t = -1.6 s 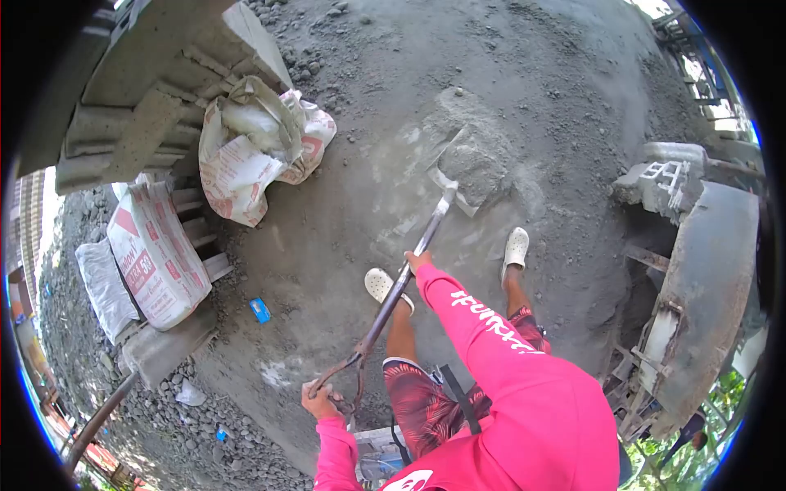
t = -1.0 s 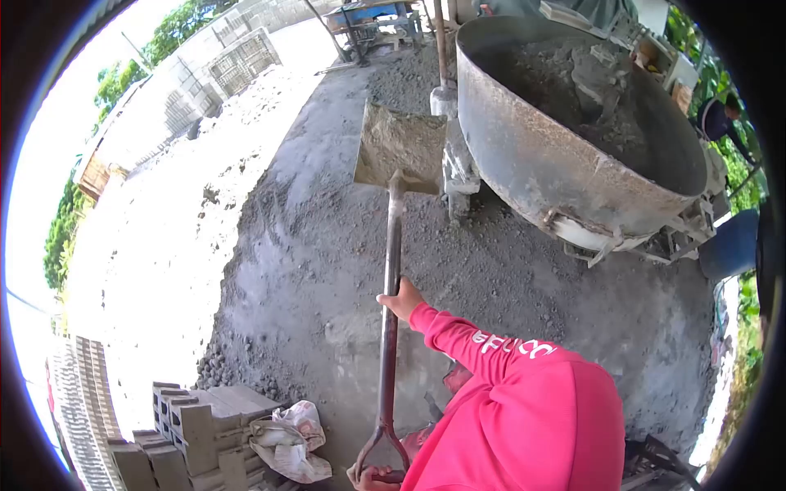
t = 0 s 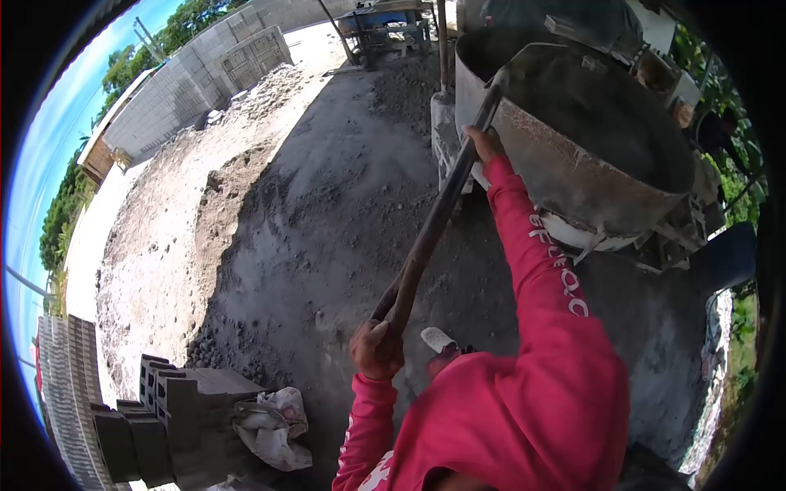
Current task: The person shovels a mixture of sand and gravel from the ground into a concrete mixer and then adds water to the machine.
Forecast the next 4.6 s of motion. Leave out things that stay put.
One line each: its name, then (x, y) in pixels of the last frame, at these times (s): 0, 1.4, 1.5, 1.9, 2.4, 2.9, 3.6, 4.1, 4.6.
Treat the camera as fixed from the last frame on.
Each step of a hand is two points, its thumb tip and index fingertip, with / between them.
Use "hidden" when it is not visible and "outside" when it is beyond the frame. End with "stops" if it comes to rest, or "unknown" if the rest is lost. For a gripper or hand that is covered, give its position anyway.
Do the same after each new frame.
metal shovel with D-handle: (454, 187) (398, 403) (401, 402) (400, 380) (415, 181) (487, 123) (458, 333) (503, 417) (445, 344)
left hand: (394, 334)/(385, 326) (412, 466)/(407, 467) (417, 467)/(413, 468) (428, 485)/(421, 485) (359, 388)/(345, 378) (468, 241)/(480, 217) (495, 432)/(485, 432) (558, 477)/(555, 479) (486, 394)/(482, 397)
right hand: (466, 125)/(469, 131) (394, 389)/(399, 387) (398, 389)/(403, 388) (399, 383)/(404, 380) (406, 166)/(408, 171) (489, 70)/(485, 81) (431, 300)/(435, 299) (505, 422)/(510, 412) (438, 335)/(442, 330)

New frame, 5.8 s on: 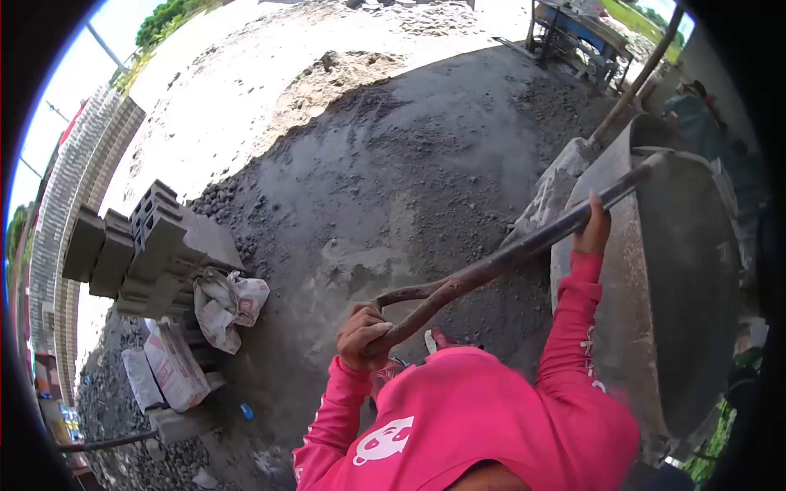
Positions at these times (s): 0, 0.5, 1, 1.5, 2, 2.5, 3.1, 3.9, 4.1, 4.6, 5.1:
metal shovel with D-handle: (540, 239) (357, 282) (263, 350) (267, 298) (322, 207) (479, 86) (478, 177) (239, 356) (245, 339) (306, 293) (361, 212)
left hand: (391, 329)/(389, 327) (296, 351)/(289, 345) (214, 407)/(210, 405) (215, 332)/(214, 330) (243, 259)/(243, 253) (353, 98)/(354, 85) (339, 232)/(343, 215) (177, 389)/(177, 386) (184, 362)/(184, 359) (253, 335)/(253, 330) (253, 304)/(250, 301)
right hand: (583, 200)/(584, 197) (436, 197)/(435, 207) (278, 345)/(282, 348) (286, 294)/(290, 297) (346, 198)/(350, 203) (559, 70)/(561, 80) (553, 160)/(552, 168) (251, 356)/(253, 360) (264, 336)/(266, 341) (326, 284)/(331, 288) (375, 204)/(391, 209)

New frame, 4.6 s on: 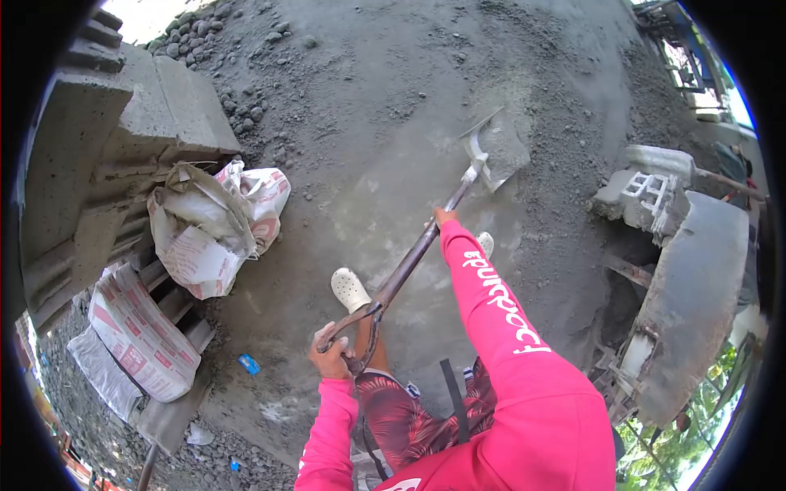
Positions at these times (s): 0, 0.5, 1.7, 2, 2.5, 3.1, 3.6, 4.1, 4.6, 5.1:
metal shovel with D-handle: (427, 237) (692, 249) (679, 350) (495, 357) (489, 306) (598, 155) hidden (757, 263) (577, 142) (493, 106)
left hand: (345, 342)/(335, 326) (589, 435)/(584, 433) (581, 439)/(595, 429) (465, 485)/(453, 478) (487, 444)/(468, 429) (598, 246)/(582, 227) (737, 261)/(735, 254) (738, 258)/(745, 254) (537, 248)/(516, 225) (474, 85)/(440, 81)
right hand: (435, 208)/(438, 214) (674, 213)/(665, 213) (711, 285)/(708, 285) (479, 326)/(482, 324) (465, 283)/(467, 287) (577, 131)/(580, 135) unknown

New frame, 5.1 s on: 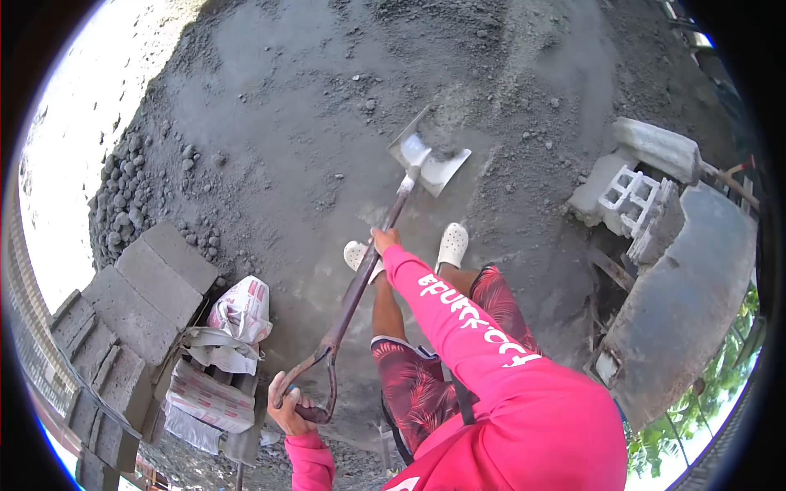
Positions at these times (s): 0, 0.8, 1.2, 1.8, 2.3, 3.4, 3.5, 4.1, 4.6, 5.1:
metal shovel with D-handle: (372, 255) (703, 98) hidden hidden hidden outside outside hidden hidden hidden
left hand: (294, 394)/(282, 374) (646, 194)/(640, 173) unknown
right hand: (374, 231)/(379, 236) (693, 81)/(685, 86) unknown

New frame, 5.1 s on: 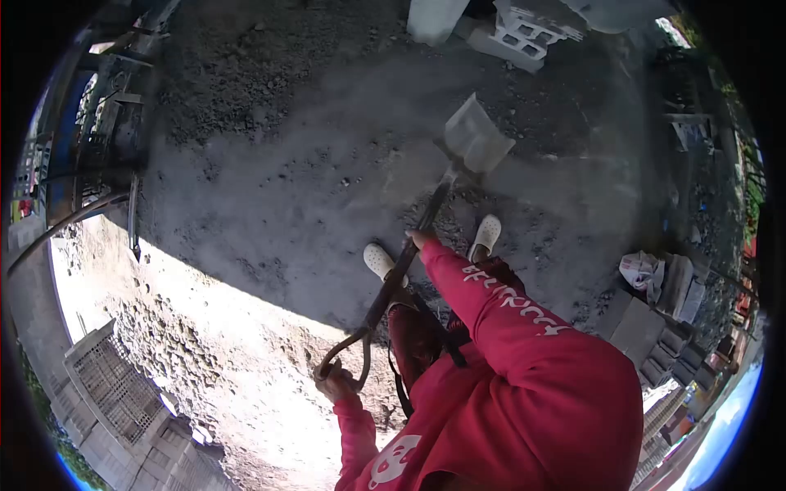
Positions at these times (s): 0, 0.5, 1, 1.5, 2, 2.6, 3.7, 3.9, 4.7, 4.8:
metal shovel with D-handle: (411, 252) (348, 270) (511, 188) (677, 112) (670, 140) (612, 286) (682, 155) (673, 135) (698, 112) (699, 108)
left hand: (338, 361)/(333, 367) (268, 343)/(262, 348) (454, 263)/(453, 273) (612, 171)/(611, 180) (623, 230)/(617, 224) (640, 349)/(638, 354) (681, 147)/(680, 151) (671, 125)/(671, 132) (706, 119)/(704, 119) (705, 110)/(703, 111)
right hand: (405, 229)/(408, 231) (346, 264)/(352, 267) (503, 176)/(507, 178) (687, 93)/(692, 94) (677, 103)/(679, 101) (586, 273)/(582, 275) (679, 171)/(676, 175) (689, 125)/(686, 132) (664, 57)/(659, 56) (663, 53)/(660, 51)

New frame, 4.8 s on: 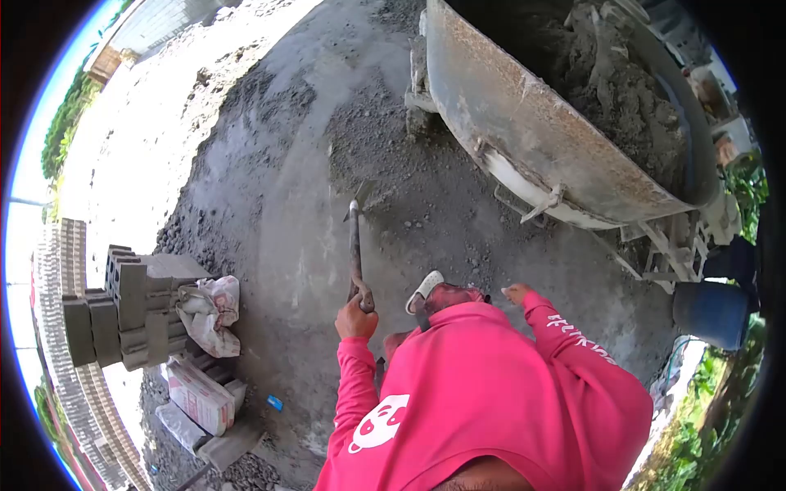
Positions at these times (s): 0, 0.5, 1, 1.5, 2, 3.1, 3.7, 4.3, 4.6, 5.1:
metal shovel with D-handle: (355, 243) (448, 346) (537, 362) (520, 326) (541, 311) (527, 344) (489, 346) (500, 279) (507, 292) (454, 237)
left hand: (369, 310)/(366, 300) (496, 376)/(492, 376) (588, 424)/(584, 425) (513, 386)/(511, 387) (539, 375)/(537, 377) (565, 420)/(567, 422) (482, 414)/(478, 416) (486, 340)/(484, 341) (518, 374)/(514, 375) (505, 373)/(499, 371)
right hand: (500, 288)/(505, 295) (457, 318)/(463, 316) (525, 361)/(526, 358) (513, 315)/(514, 318) (533, 292)/(534, 293) (509, 335)/(507, 325) (481, 337)/(489, 327) (499, 263)/(502, 262) (500, 284)/(505, 276) (454, 253)/(452, 239)

